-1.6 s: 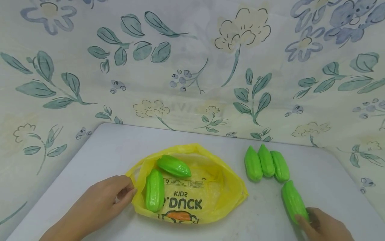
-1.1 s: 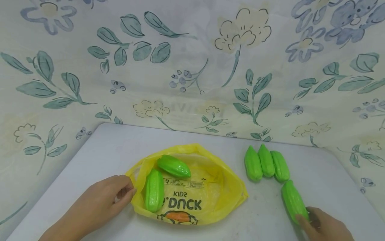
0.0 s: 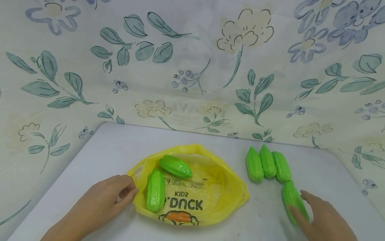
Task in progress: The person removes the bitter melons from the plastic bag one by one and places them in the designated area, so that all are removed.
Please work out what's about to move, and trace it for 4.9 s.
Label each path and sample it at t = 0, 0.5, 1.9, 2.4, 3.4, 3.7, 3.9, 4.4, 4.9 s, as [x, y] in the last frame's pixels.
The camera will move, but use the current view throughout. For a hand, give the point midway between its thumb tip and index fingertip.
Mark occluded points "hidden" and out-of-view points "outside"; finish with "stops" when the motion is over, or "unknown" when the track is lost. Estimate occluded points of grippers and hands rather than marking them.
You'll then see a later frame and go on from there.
right hand: [282, 201] [256, 190] [175, 192] [161, 199] [153, 197] [152, 199] [150, 200] [151, 200] [153, 200]

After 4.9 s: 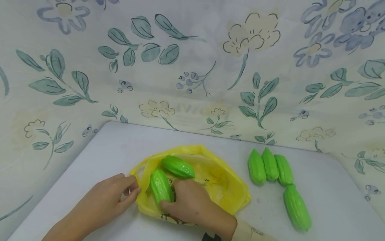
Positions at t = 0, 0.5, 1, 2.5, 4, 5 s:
green bitter melon: [162, 188] [165, 192] [170, 195] [206, 197] [271, 201] [286, 202]
right hand: [157, 202] [164, 195] [170, 200] [205, 208] [266, 212] [278, 215]

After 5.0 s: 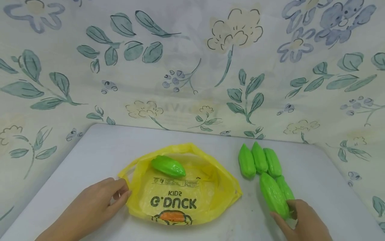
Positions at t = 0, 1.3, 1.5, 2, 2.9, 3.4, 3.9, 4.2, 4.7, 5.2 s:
right hand: [267, 208] [260, 214] [261, 213] [264, 210] [256, 202] [239, 198] [215, 197] [201, 193] [186, 185] [177, 182]

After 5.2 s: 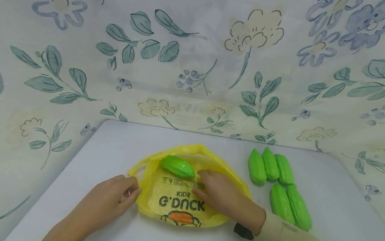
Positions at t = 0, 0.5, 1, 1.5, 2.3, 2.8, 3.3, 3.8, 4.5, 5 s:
green bitter melon: [178, 167] [177, 166] [177, 165] [179, 171] [186, 173] [167, 174] [168, 175] [169, 176] [173, 179] [181, 187]
right hand: [185, 182] [180, 171] [178, 172] [181, 175] [179, 165] [168, 177] [169, 179] [170, 181] [175, 185] [182, 193]

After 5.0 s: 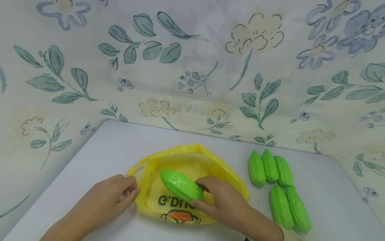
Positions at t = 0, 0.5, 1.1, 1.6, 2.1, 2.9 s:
green bitter melon: [182, 187] [194, 192] [223, 203] [250, 202] [272, 204] hidden
right hand: [182, 193] [194, 198] [220, 210] [245, 213] [265, 212] unknown

